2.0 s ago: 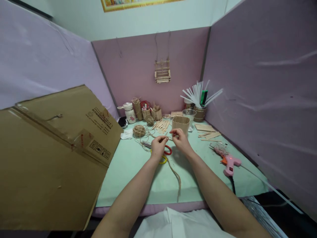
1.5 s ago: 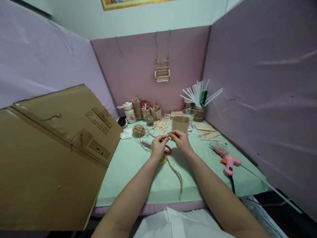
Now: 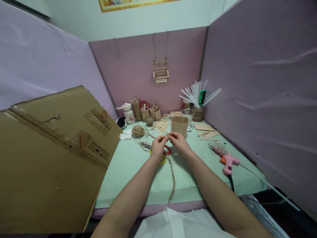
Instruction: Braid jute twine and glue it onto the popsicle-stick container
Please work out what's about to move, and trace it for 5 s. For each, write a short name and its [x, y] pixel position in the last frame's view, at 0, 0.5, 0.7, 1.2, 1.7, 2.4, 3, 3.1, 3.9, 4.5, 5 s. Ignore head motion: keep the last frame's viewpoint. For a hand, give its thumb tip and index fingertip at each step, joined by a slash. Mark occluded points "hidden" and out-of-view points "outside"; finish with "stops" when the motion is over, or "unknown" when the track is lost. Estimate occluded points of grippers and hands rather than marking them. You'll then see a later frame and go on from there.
left hand: [168, 137]/[168, 138] [167, 137]/[167, 137] [165, 137]/[165, 139] [168, 138]/[167, 138] [173, 144]/[174, 147] [170, 139]/[171, 141] [167, 137]/[169, 137] [167, 137]/[169, 137] [167, 136]/[169, 139] [177, 144]/[179, 146] [180, 147]/[181, 150]
right hand: [168, 135]/[168, 136] [167, 135]/[167, 136] [166, 137]/[166, 138] [168, 135]/[168, 136] [175, 131]/[175, 134] [171, 133]/[171, 133] [169, 133]/[172, 138] [169, 133]/[173, 138] [172, 130]/[170, 135] [177, 128]/[179, 133] [182, 127]/[183, 133]

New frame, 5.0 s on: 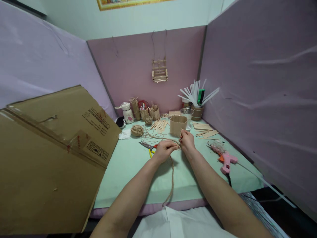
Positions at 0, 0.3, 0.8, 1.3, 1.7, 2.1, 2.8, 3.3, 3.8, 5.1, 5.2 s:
left hand: [178, 147]/[180, 149] [177, 145]/[179, 148] [163, 137]/[166, 137] [165, 138]/[168, 137] [168, 140]/[170, 141] [166, 137]/[167, 141] [165, 137]/[164, 138] [167, 137]/[166, 138] [166, 137]/[164, 136] [167, 138]/[165, 137] [168, 138]/[168, 139]
right hand: [181, 126]/[181, 132] [180, 127]/[181, 132] [166, 138]/[164, 136] [169, 133]/[169, 136] [170, 134]/[169, 136] [167, 134]/[168, 137] stops

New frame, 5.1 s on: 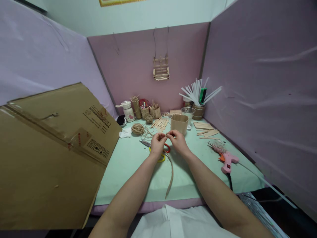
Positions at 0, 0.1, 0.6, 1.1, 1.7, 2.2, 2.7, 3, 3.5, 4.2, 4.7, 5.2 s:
left hand: [167, 137]/[165, 136] [169, 137]/[168, 138] [174, 142]/[175, 146] [171, 138]/[172, 140] [171, 137]/[172, 140] [168, 135]/[169, 136] [166, 136]/[169, 137] [165, 136]/[167, 139] [165, 137]/[168, 139] [168, 137]/[170, 139] [166, 136]/[167, 140] [166, 135]/[168, 138]
right hand: [168, 134]/[167, 136] [168, 134]/[168, 135] [175, 130]/[176, 134] [173, 129]/[174, 130] [172, 134]/[170, 136] [172, 134]/[171, 130] [168, 135]/[167, 135] [168, 133]/[169, 137] [168, 134]/[169, 136] [170, 130]/[171, 131] [167, 135]/[169, 133] [170, 130]/[170, 133]

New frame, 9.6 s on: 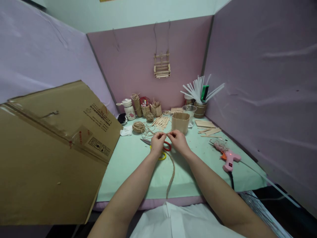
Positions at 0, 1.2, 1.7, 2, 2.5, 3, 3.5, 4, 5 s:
left hand: [165, 135]/[166, 135] [167, 134]/[168, 135] [166, 134]/[168, 136] [167, 133]/[167, 136] [167, 133]/[166, 136] [171, 136]/[170, 139] [172, 138]/[172, 141] [169, 134]/[170, 136] [168, 136]/[170, 136]
right hand: [169, 134]/[168, 137] [169, 133]/[168, 134] [169, 133]/[168, 136] [169, 134]/[168, 136] [167, 134]/[167, 135] [169, 132]/[171, 134] [173, 128]/[174, 131] [169, 132]/[170, 133] [168, 133]/[169, 134]

